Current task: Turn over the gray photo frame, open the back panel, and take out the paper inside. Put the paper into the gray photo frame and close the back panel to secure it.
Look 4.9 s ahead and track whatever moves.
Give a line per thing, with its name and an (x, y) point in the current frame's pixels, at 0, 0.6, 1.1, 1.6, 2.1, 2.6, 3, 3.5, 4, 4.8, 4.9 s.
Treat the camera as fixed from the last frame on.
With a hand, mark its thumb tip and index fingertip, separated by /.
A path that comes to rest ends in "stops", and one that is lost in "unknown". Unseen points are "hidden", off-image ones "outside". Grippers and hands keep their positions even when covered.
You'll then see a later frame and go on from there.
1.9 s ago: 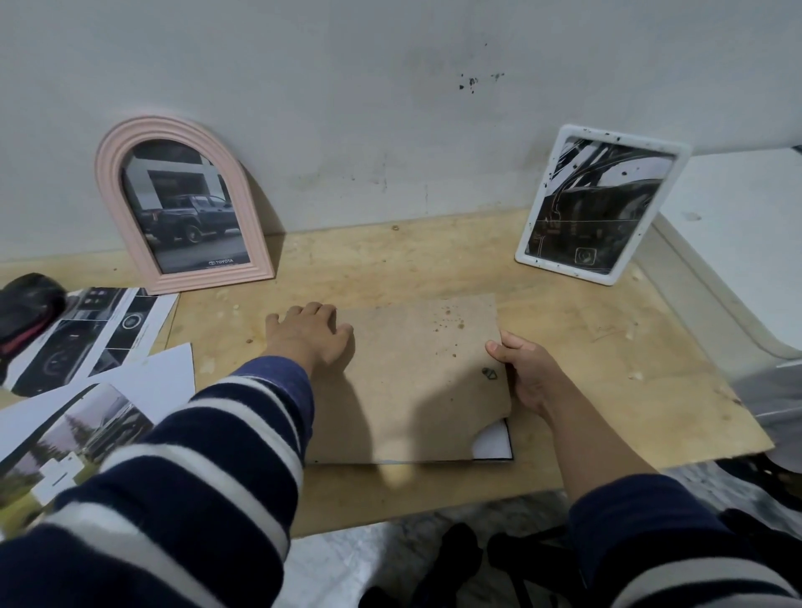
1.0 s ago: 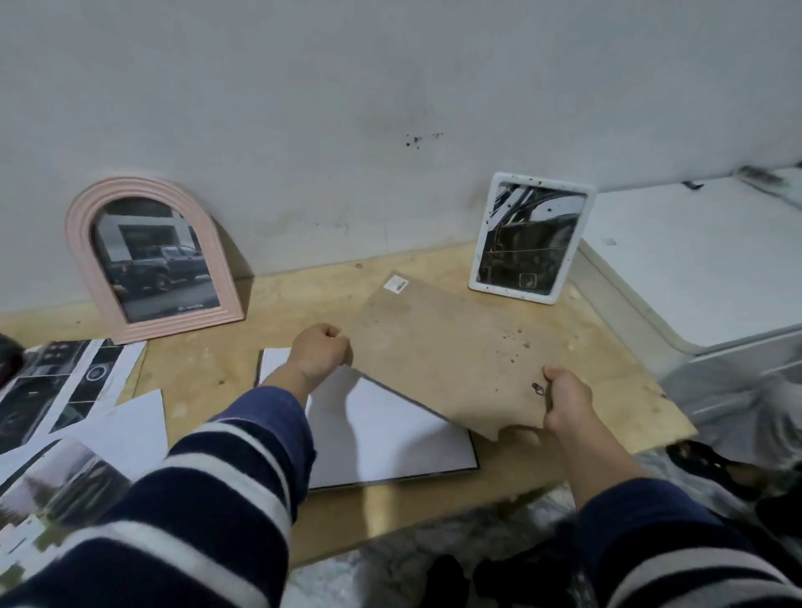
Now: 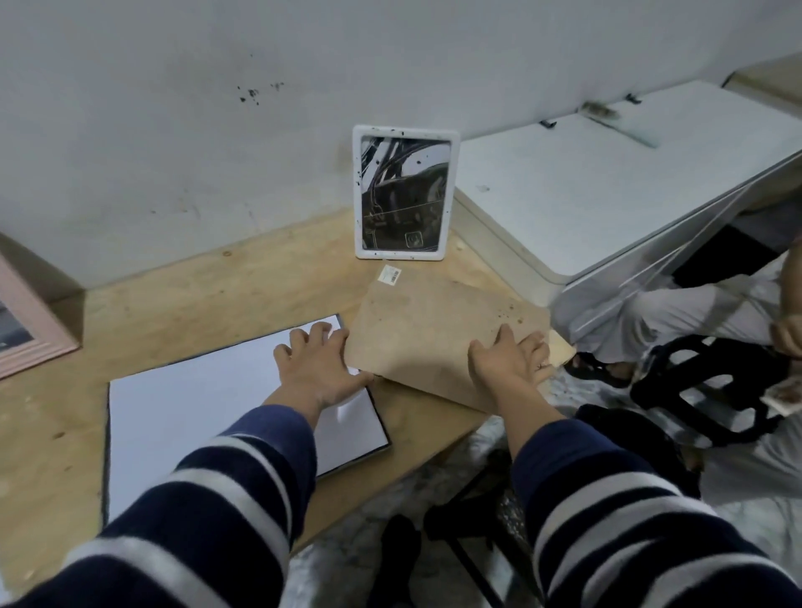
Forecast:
plain white paper sheet: (232, 407) (232, 407) (205, 432) (192, 430) (139, 327) outside outside outside outside stops
left hand: (374, 367)/(347, 326) (294, 355)/(262, 332) (152, 455)/(116, 451) (165, 441)/(107, 432) (74, 390)/(79, 415) outside outside outside outside outside unknown
right hand: (476, 343)/(503, 329) (380, 354)/(382, 324) (278, 397)/(310, 350) (289, 354)/(287, 352) (248, 244)/(240, 238) (24, 352)/(44, 337) outside outside outside outside outside

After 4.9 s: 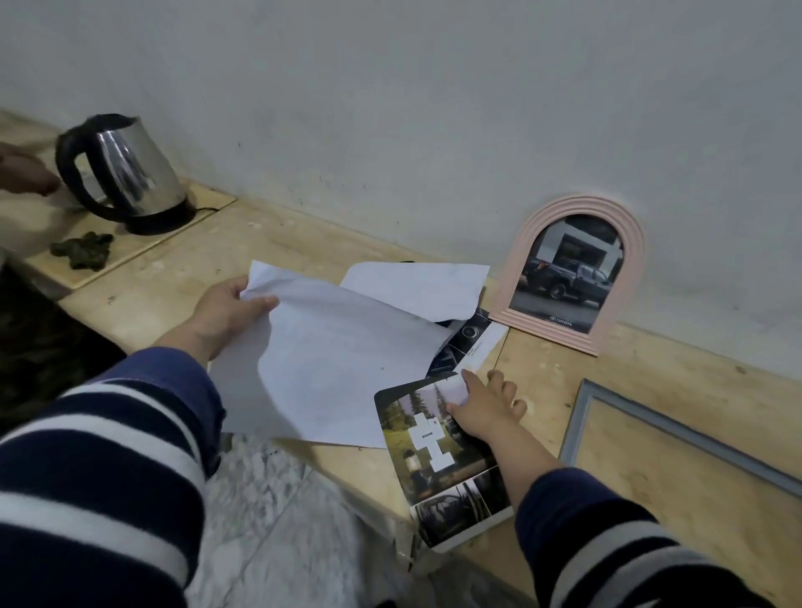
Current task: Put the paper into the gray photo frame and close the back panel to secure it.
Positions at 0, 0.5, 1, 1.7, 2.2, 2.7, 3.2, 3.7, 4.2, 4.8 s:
plain white paper sheet: (417, 287) (417, 287) (417, 287) (417, 287) (417, 287) (417, 287) (393, 278) (349, 260) (351, 256) (392, 293)
white paper with Intelli Nusa logo: (328, 357) (334, 287) (567, 369) (691, 511) (670, 498) (684, 468) stops
black and red cloth: hidden hidden hidden hidden hidden hidden hidden (400, 293) (406, 298) (544, 357)
left hand: (277, 300)/(279, 296) (261, 236)/(242, 227) (479, 337)/(459, 315) (617, 475)/(590, 431) (609, 495)/(586, 448) (486, 398)/(466, 378) (378, 335)/(368, 306) (359, 287)/(364, 288) (361, 295)/(371, 288) (436, 356)/(437, 326)
right hand: (445, 401)/(462, 367) (436, 278)/(438, 283) (687, 384)/(679, 380) outside (792, 561)/outside (610, 436)/(606, 407) (450, 314)/(450, 314) (417, 293)/(419, 279) (415, 295)/(415, 283) (542, 366)/(553, 356)

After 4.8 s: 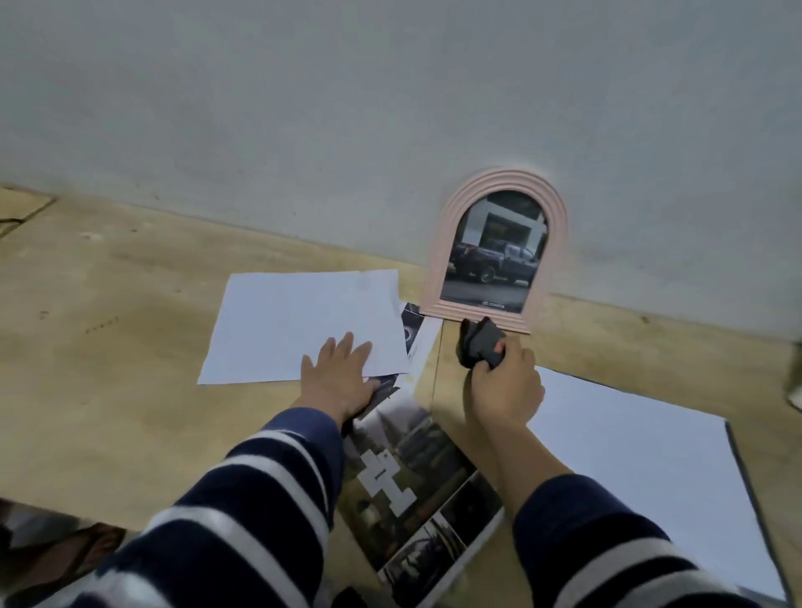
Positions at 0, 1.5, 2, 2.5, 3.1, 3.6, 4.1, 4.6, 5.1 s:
brown cardboard back panel: outside outside outside outside outside outside (686, 459) (642, 467) (633, 460)
plain white paper sheet: (307, 323) (331, 404) stops
white paper with Intelli Nusa logo: (645, 464) (676, 493) (769, 534) stops
black and red cloth: (480, 342) (436, 363) stops
left hand: (372, 374)/(366, 335) (584, 472)/(561, 421) (680, 472)/(661, 426) outside/(800, 541) outside (756, 419)/(717, 394) (596, 450)/(555, 420) (573, 478)/(527, 453) (580, 501)/(529, 458)
right hand: (486, 363)/(495, 350) (694, 502)/(684, 466) outside outside outside outside outside (786, 495)/(775, 483) (771, 494)/(759, 486)

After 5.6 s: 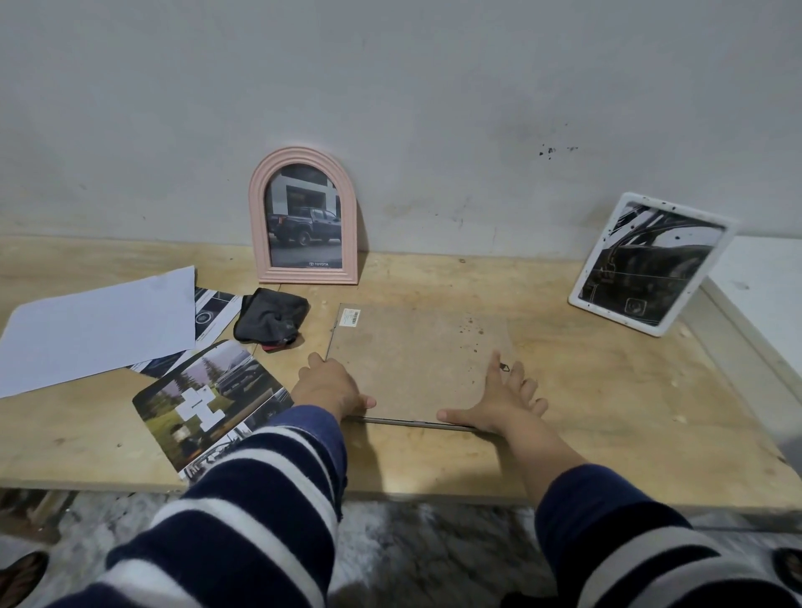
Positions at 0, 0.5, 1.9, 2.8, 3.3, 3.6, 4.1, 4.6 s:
brown cardboard back panel: (420, 366) (421, 365) (413, 366) (418, 350) (417, 350) (449, 365) (442, 367) (430, 368)
left hand: (374, 398)/(333, 375) (402, 405)/(328, 367) (488, 397)/(496, 357) (494, 376)/(498, 338) (493, 380)/(497, 343) (469, 343)/(461, 304) (468, 354)/(456, 314) (444, 343)/(430, 308)
right hand: (437, 415)/(498, 351) (425, 411)/(453, 357) (530, 410)/(516, 371) (521, 368)/(516, 351) (517, 377)/(508, 346) (506, 347)/(493, 312) (477, 351)/(476, 313) (484, 348)/(478, 313)

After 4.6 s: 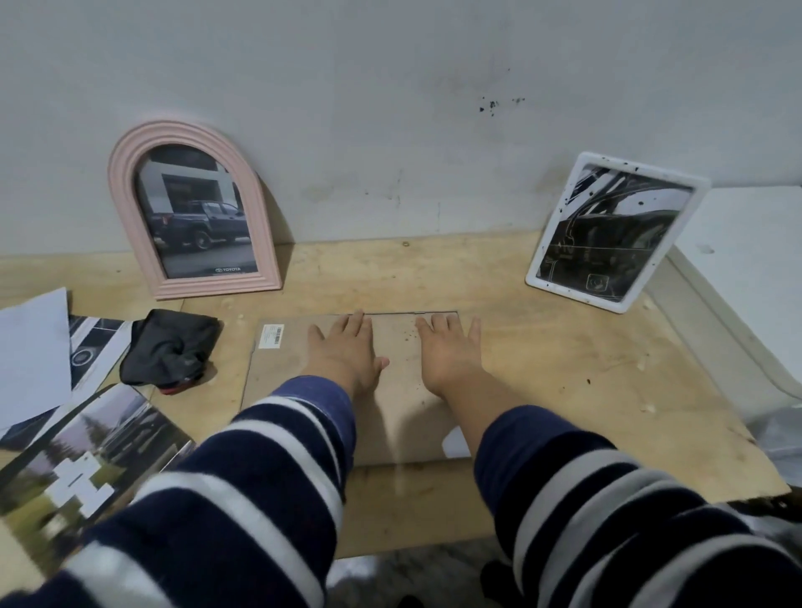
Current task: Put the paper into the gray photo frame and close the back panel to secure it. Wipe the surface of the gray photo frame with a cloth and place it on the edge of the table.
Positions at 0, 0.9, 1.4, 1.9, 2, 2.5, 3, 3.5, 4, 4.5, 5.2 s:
brown cardboard back panel: (370, 391) (351, 397) (351, 393) (359, 390) (360, 391) (363, 360) hidden hidden hidden hidden hidden
gray photo frame: (370, 391) (370, 391) (370, 391) (358, 395) (360, 396) (362, 370) (312, 287) (127, 314) outside outside (321, 361)
white paper with Intelli Nusa logo: (455, 444) hidden hidden (450, 448) (452, 445) (481, 379) (309, 289) (104, 319) outside outside (314, 359)
black and red cloth: (172, 350) (172, 350) (172, 350) (172, 350) (172, 350) (172, 350) (172, 350) (172, 359) (172, 367) (300, 362) (468, 355)
left hand: (386, 354)/(367, 311) (307, 347)/(296, 319) (284, 362)/(281, 327) (263, 410)/(259, 393) (267, 410)/(260, 395) (228, 342)/(245, 370) (147, 262)/(186, 269) outside outside outside (192, 354)/(207, 359)
right hand: (433, 354)/(423, 311) (323, 349)/(322, 316) (338, 353)/(330, 322) (463, 395)/(443, 362) (476, 401)/(453, 367) (496, 367)/(481, 337) (462, 275)/(454, 257) (294, 258)/(281, 249) (137, 343)/(140, 324) (162, 361)/(150, 320) (475, 301)/(478, 316)

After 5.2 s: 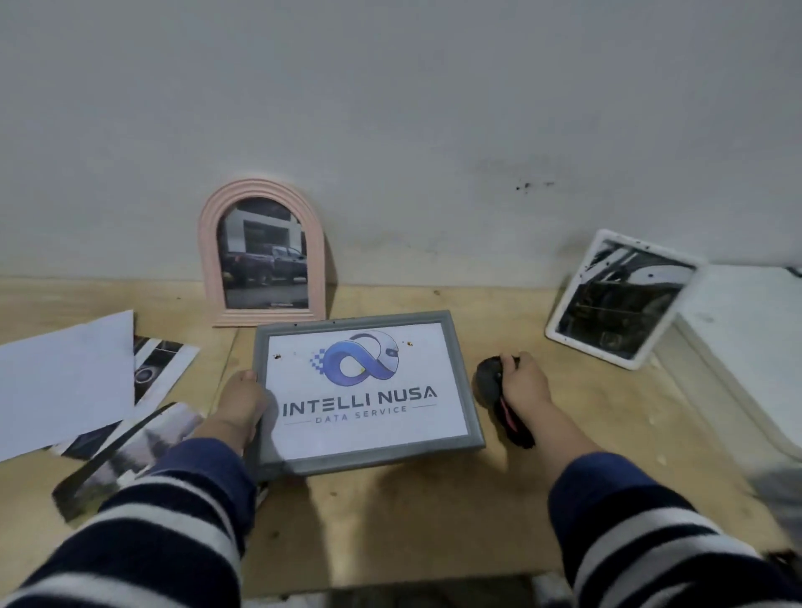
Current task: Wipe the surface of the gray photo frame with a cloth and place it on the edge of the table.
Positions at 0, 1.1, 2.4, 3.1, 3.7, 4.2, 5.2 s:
gray photo frame: (363, 395) (415, 385) (414, 388) (420, 380) stops
white paper with Intelli Nusa logo: (361, 392) (419, 384) (418, 388) (422, 381) (416, 379) stops
black and red cloth: (499, 399) (511, 329) (530, 436) (530, 452) (488, 448) (436, 438) (335, 430)
left hand: (251, 379)/(260, 385) (490, 440)/(477, 373) (489, 446)/(457, 353) (370, 437)/(317, 382) (338, 418)/(323, 402) (336, 416)/(325, 400) (302, 393)/(320, 408)
right hand: (509, 350)/(509, 364) (515, 341)/(493, 320) (518, 438)/(499, 407) (536, 444)/(514, 412) (502, 460)/(486, 434) (458, 445)/(437, 426) (357, 433)/(340, 407)

